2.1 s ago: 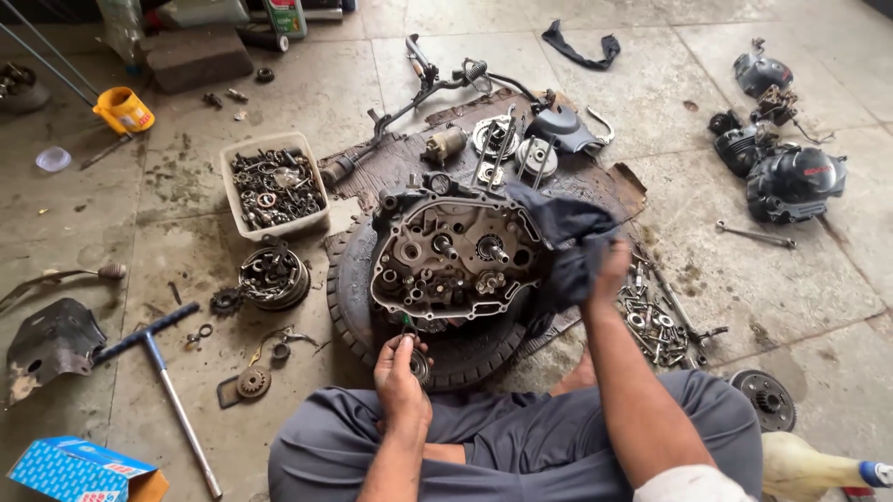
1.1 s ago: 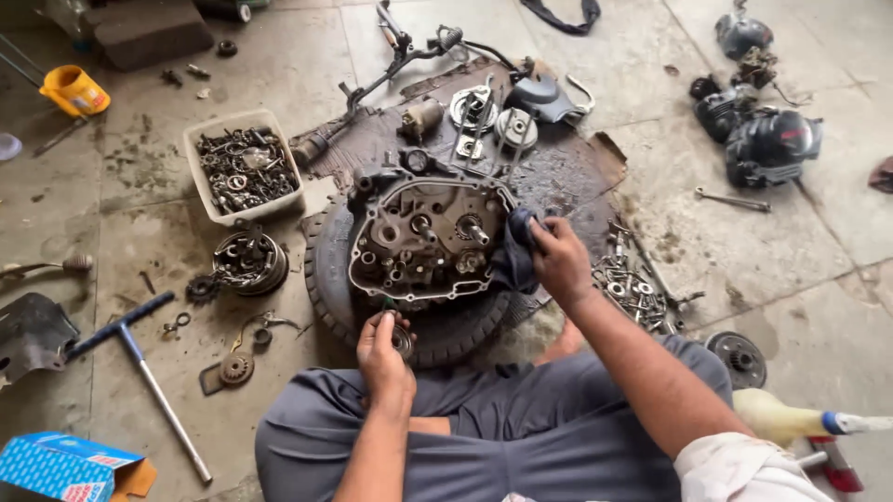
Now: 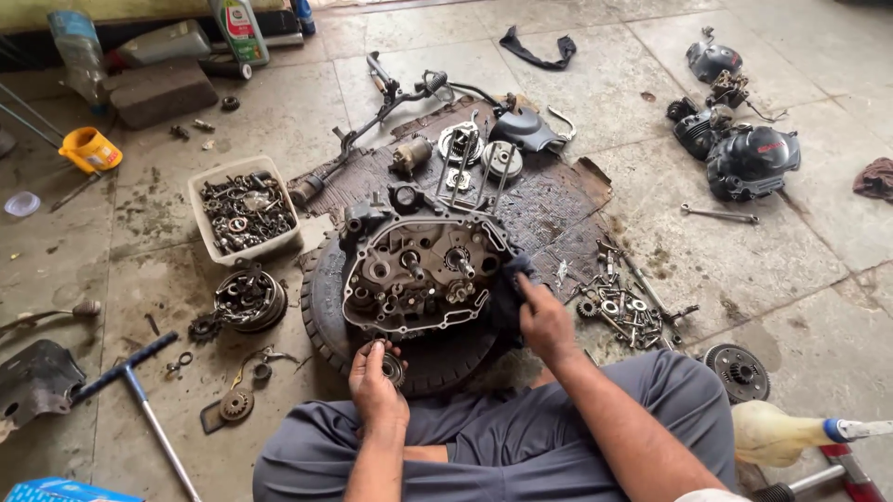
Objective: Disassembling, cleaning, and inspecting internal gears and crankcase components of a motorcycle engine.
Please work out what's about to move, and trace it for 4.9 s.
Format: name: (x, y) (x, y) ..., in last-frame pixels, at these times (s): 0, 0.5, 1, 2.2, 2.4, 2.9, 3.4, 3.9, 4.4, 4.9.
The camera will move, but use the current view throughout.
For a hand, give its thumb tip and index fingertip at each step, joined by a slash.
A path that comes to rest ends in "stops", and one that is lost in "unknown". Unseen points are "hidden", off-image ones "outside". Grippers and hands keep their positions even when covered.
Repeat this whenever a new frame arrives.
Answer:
dark blue cleaning rag: (511, 290) (519, 267) (687, 457) hidden hidden hidden hidden hidden hidden hidden
steel toothed gear: (392, 368) (392, 363) (400, 376) (352, 385) (317, 378) (321, 371) (318, 371) (329, 366) (345, 372) (376, 271)
left hand: (377, 343)/(380, 340) (377, 343)/(380, 339) (379, 354)/(385, 348) (340, 353)/(350, 338) (280, 356)/(302, 342) (282, 351)/(307, 336) (279, 352)/(304, 337) (269, 363)/(320, 326) (273, 372)/(326, 319) (269, 366)/(313, 320)
right hand: (527, 298)/(522, 271) (527, 291)/(522, 256) (690, 394)/(689, 362) (395, 332)/(386, 306) (385, 287)/(379, 267) (390, 276)/(389, 256) (390, 277)/(392, 247) (374, 301)/(356, 267) (366, 390)/(326, 340) (391, 292)/(366, 246)

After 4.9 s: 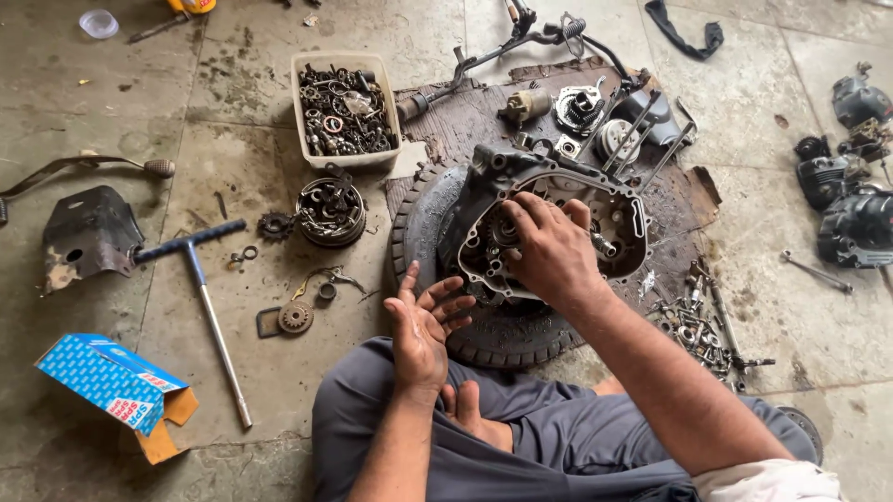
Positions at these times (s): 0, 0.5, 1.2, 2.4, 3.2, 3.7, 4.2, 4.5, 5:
steel toothed gear: (508, 230) (507, 225) (592, 217) (657, 275) (675, 287) (659, 287) (589, 290) (499, 233) (495, 230)
small metal washer: (236, 258) (236, 258) (236, 258) (232, 248) (486, 237) (494, 236) (499, 234) hidden hidden
left hand: (384, 302)/(416, 261) (382, 302)/(414, 263) (358, 301)/(393, 262) (243, 255)/(237, 255) (486, 249)/(483, 233) (493, 245)/(495, 213) (477, 241)/(463, 224) (462, 244)/(453, 229) (474, 246)/(465, 223)
right hand: (513, 256)/(509, 200) (506, 252)/(515, 203) (580, 233)/(607, 190) (679, 300)/(673, 263) (696, 312)/(691, 270) (678, 310)/(675, 269) (579, 322)/(620, 271) (498, 261)/(518, 228) (492, 262)/(506, 213)

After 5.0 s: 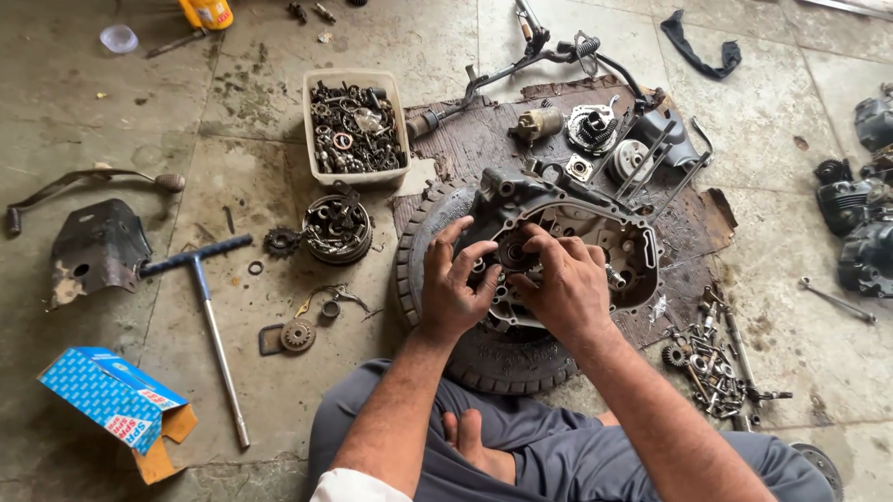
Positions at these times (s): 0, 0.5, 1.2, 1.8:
left hand: (496, 264)/(488, 242) (504, 275)/(499, 237) (504, 274)/(489, 241) (522, 287)/(516, 246)
right hand: (513, 281)/(531, 233) (521, 277)/(523, 226) (526, 271)/(518, 230) (530, 303)/(546, 231)

